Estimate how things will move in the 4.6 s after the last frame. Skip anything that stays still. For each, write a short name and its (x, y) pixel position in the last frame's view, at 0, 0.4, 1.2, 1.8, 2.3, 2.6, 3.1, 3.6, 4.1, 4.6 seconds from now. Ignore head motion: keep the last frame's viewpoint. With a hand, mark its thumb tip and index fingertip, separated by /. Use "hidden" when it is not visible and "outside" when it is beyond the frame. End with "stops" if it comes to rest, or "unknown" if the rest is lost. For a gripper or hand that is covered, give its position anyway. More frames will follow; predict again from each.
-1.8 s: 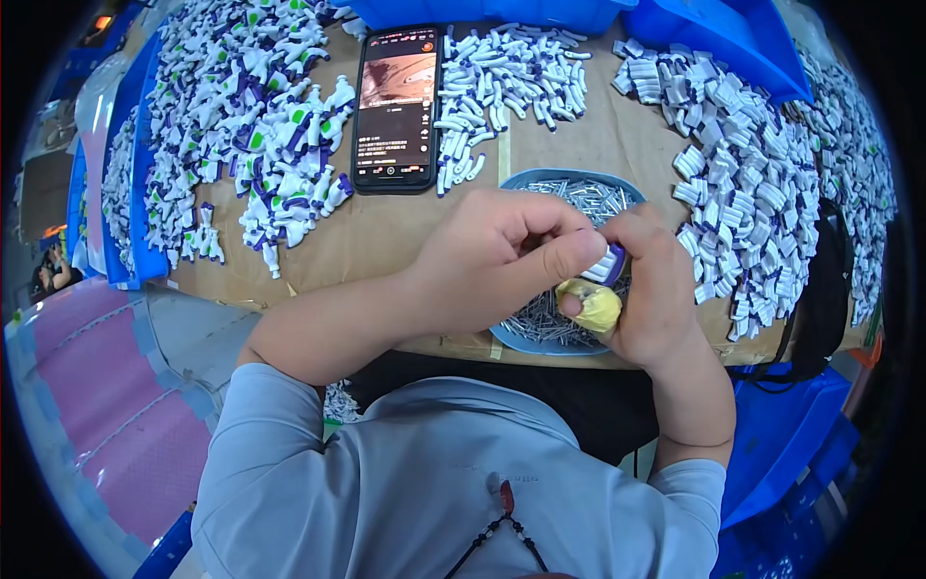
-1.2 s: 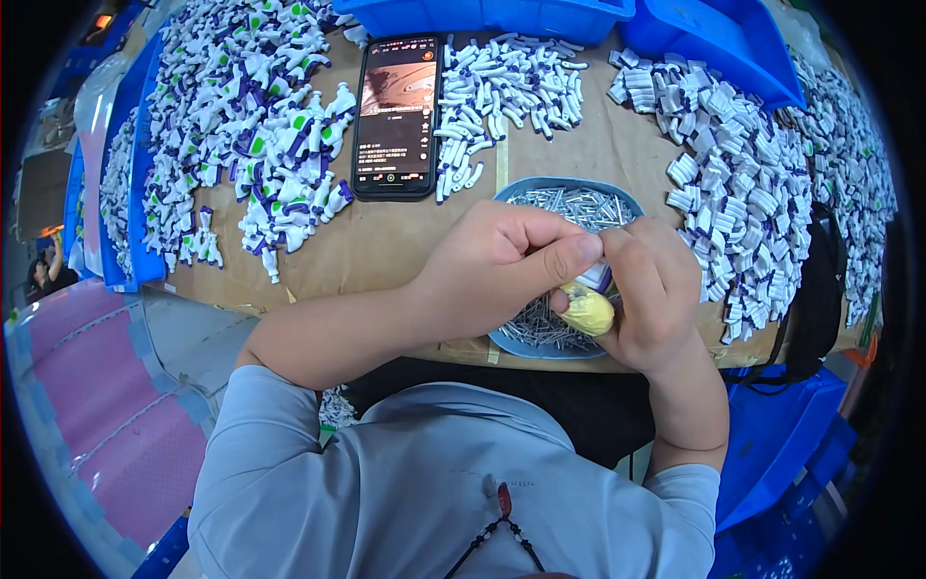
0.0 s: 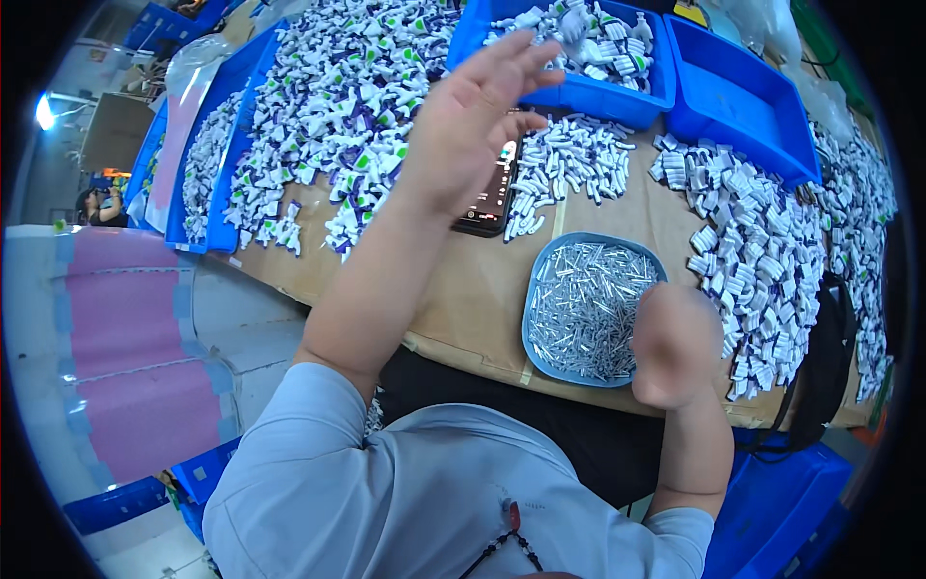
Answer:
white, purple and green toy palm: hidden hidden (576, 191) (623, 262) (629, 247) (632, 252) (633, 251) (630, 261) (719, 233) (709, 232)
left hand: (517, 61)/(540, 52) (409, 152)/(401, 131) (573, 170)/(579, 151) (609, 243)/(624, 220) (613, 271)/(618, 225) (608, 269)/(617, 241) (607, 273)/(619, 254) (601, 279)/(611, 268) (557, 206)/(559, 189) (568, 199)/(573, 199)
right hand: (649, 355)/(650, 350) (633, 333)/(625, 324) (607, 338)/(584, 315) (600, 335)/(583, 308) (638, 317)/(630, 283) (623, 310)/(632, 285) (623, 296)/(630, 275) (621, 307)/(634, 235) (701, 285)/(732, 225) (691, 269)/(721, 214)

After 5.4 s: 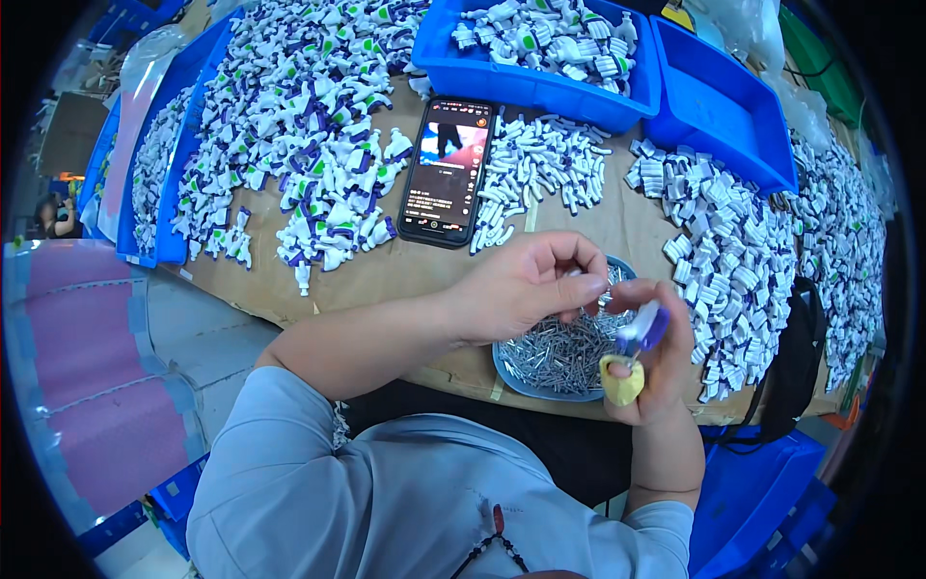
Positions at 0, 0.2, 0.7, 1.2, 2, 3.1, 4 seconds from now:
white, purple and green toy palm: (647, 327) (627, 284) (610, 285) (611, 287) (619, 295) (626, 288) (636, 280)
small metal pin: (634, 355) (619, 309) hidden hidden (611, 298) hidden (613, 281)
single white toy finger: (603, 298) (607, 274) (585, 273) (586, 282) (597, 287) (604, 279) (613, 266)
white three-finger toy piece: hidden (555, 271) (541, 268) (542, 290) (544, 290) (554, 287) (578, 236)
left hand: (594, 283)/(602, 279) (592, 287)/(600, 268) (591, 287)/(593, 263) (587, 296)/(592, 273) (590, 305)/(601, 277) (594, 299)/(613, 264) (577, 253)/(599, 213)
right hand: (589, 368)/(650, 285) (601, 317)/(633, 252) (598, 315)/(604, 259) (600, 314)/(606, 262) (602, 313)/(611, 266) (612, 311)/(616, 264) (618, 302)/(634, 259)

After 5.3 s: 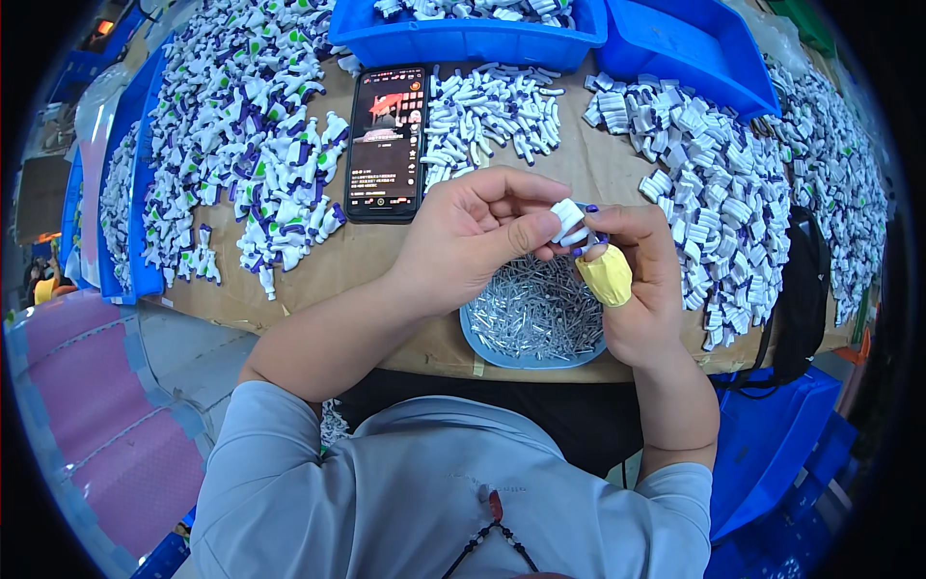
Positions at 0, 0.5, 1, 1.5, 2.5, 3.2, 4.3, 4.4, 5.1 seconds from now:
white, purple and green toy palm: (593, 232) (595, 230) (594, 236) (593, 234) (591, 249) (601, 284) (597, 310) (595, 300) (592, 268)
single white toy finger: (574, 237) (582, 241) (579, 247) (580, 247) (576, 254) (578, 301) (574, 323) (569, 312) (561, 261)
white three-finger toy piece: (566, 216) (569, 214) (566, 220) (567, 220) (576, 240) (579, 280) (579, 305) (577, 296) (578, 240)
left hand: (548, 220)/(559, 190) (549, 215)/(565, 188) (549, 220)/(568, 194) (549, 224)/(568, 196) (551, 235)/(560, 198) (568, 282)/(556, 295) (575, 306)/(546, 319) (572, 295)/(538, 307) (561, 273)/(562, 255)
right hand: (586, 258)/(590, 225) (584, 261)/(592, 228) (584, 263)/(584, 207) (582, 275)/(580, 210) (575, 275)/(570, 209) (576, 343)/(592, 249) (545, 368)/(576, 284) (542, 348)/(573, 278) (578, 284)/(588, 252)

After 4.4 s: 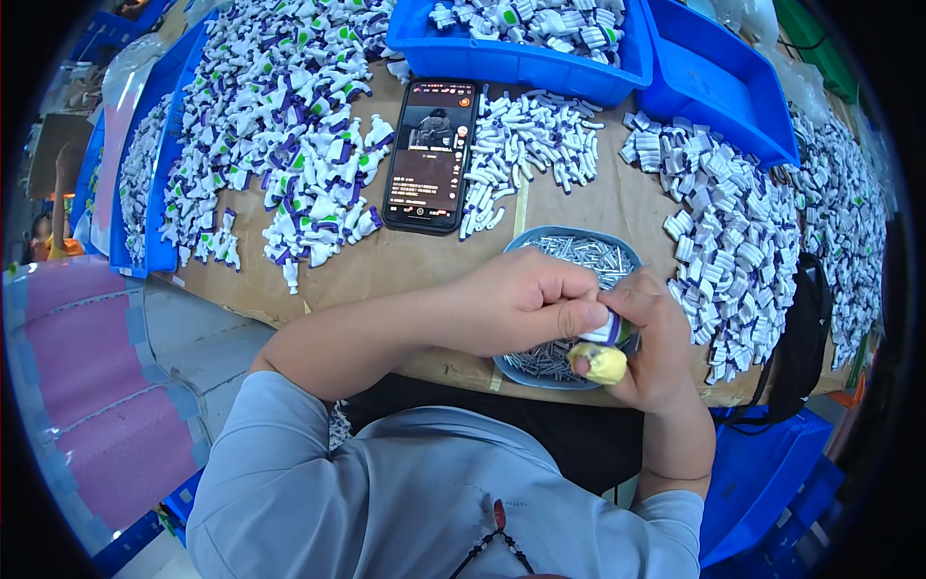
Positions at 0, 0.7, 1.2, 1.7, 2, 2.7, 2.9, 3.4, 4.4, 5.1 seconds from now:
white, purple and green toy palm: (619, 327) (621, 297) (613, 298) (623, 306) (627, 314) (630, 304) (632, 279) (613, 284) (623, 319) (617, 268)
single white toy finger: (595, 336) (593, 288) (602, 299) (611, 310) (608, 320) (608, 308) (607, 285) (592, 290) (605, 329) (581, 257)
white three-finger toy piece: (603, 321) (611, 270) (600, 288) (612, 293) (613, 304) (613, 291) (612, 268) (599, 273) (608, 310) (593, 248)
left hand: (600, 321)/(565, 328) (592, 299)/(594, 282) (589, 299)/(592, 294) (611, 311)/(613, 283) (595, 397)/(636, 270) (602, 374)/(628, 261) (577, 258)/(581, 227) (592, 276)/(587, 281) (591, 413)/(630, 272) (584, 287)/(591, 254)
right hand: (565, 368)/(603, 305) (606, 311)/(619, 282) (575, 315)/(602, 278) (575, 323)/(617, 279) (578, 343)/(618, 266) (579, 319)/(618, 265) (559, 322)/(611, 244) (563, 308)/(605, 249) (566, 356)/(591, 289) (605, 288)/(631, 253)

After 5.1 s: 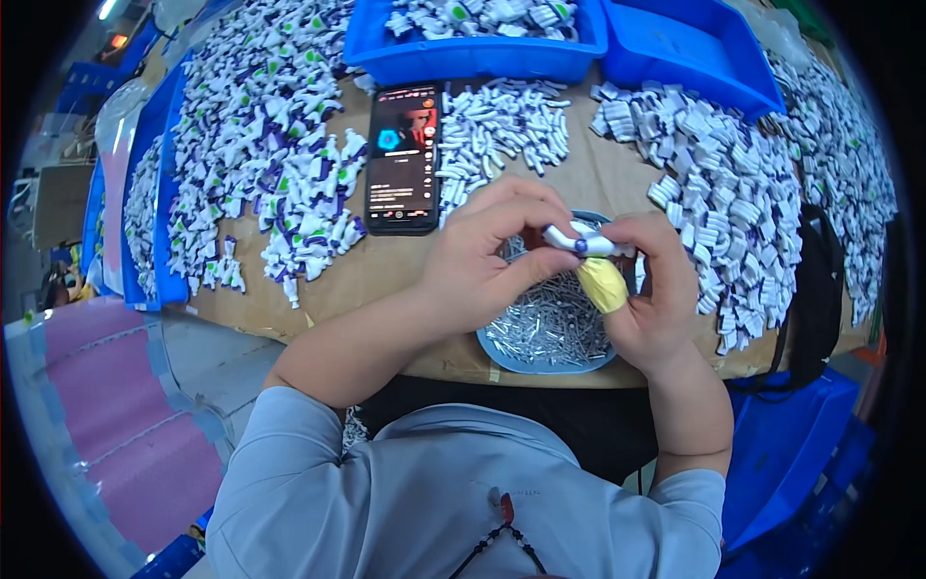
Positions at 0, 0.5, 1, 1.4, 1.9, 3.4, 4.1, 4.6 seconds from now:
single white toy finger: (558, 240) (570, 265) (555, 265) (556, 267) (561, 251) hidden hidden hidden
white three-finger toy piece: (570, 229) (571, 252) (559, 253) (559, 254) (564, 238) hidden hidden hidden
left hand: (566, 270)/(569, 235) (580, 281)/(594, 226) (559, 274)/(581, 224) (559, 275)/(583, 225) (564, 264)/(587, 212) (416, 106)/(404, 115) (571, 262)/(571, 241) (566, 265)/(566, 251)
right hand: (590, 268)/(609, 228) (619, 265)/(612, 225) (604, 275)/(599, 241) (608, 272)/(597, 241) (611, 262)/(604, 225) (574, 318)/(547, 303) (593, 274)/(609, 264) (577, 283)/(598, 275)

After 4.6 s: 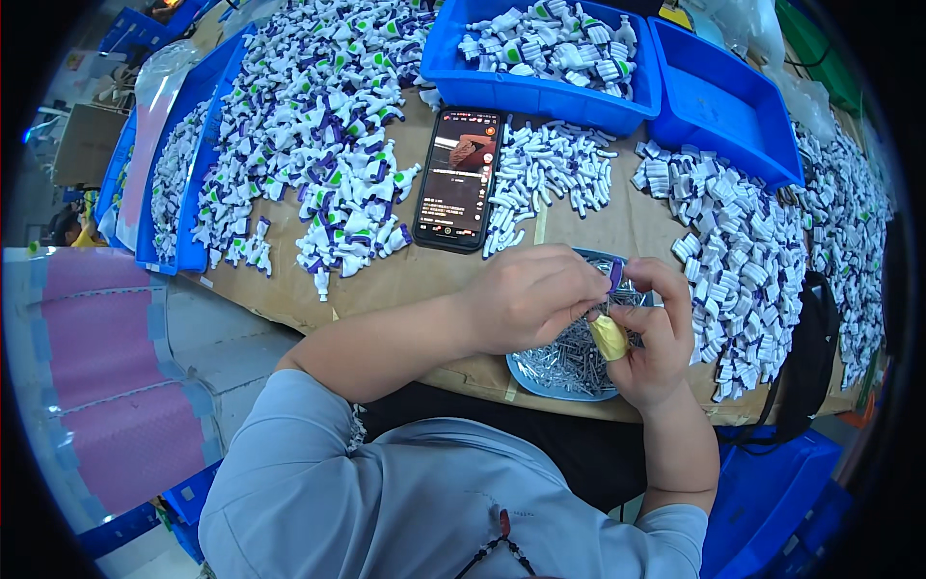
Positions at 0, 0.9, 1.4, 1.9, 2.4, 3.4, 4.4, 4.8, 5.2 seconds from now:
white, purple and green toy palm: (615, 275) (714, 266) (735, 273) (692, 251) (710, 175) (669, 227) (621, 263) (612, 266) (600, 268)
small metal pin: (608, 303) (700, 290) hidden hidden hidden (672, 251) hidden hidden hidden
single white toy finger: hidden hidden hidden hidden hidden (601, 307) (600, 248) (602, 251) (592, 272)
white three-finger toy piece: hidden hidden hidden hidden hidden (604, 281) (594, 250) (591, 239) (585, 248)
left hand: (592, 299)/(597, 286) (538, 196)/(531, 183) (541, 218)/(547, 200) (550, 202)/(551, 202) (591, 271)/(597, 257) (576, 305)/(590, 284) (588, 263)/(583, 241) (587, 269)/(583, 248) (582, 279)/(580, 257)
right hand: (600, 316)/(621, 311) (686, 295)/(727, 236) (717, 312)/(749, 256) (689, 296)/(704, 242) (688, 216)/(723, 151) (665, 257)/(674, 202) (608, 289)/(609, 229) (604, 294)/(612, 250) (602, 293)/(602, 247)

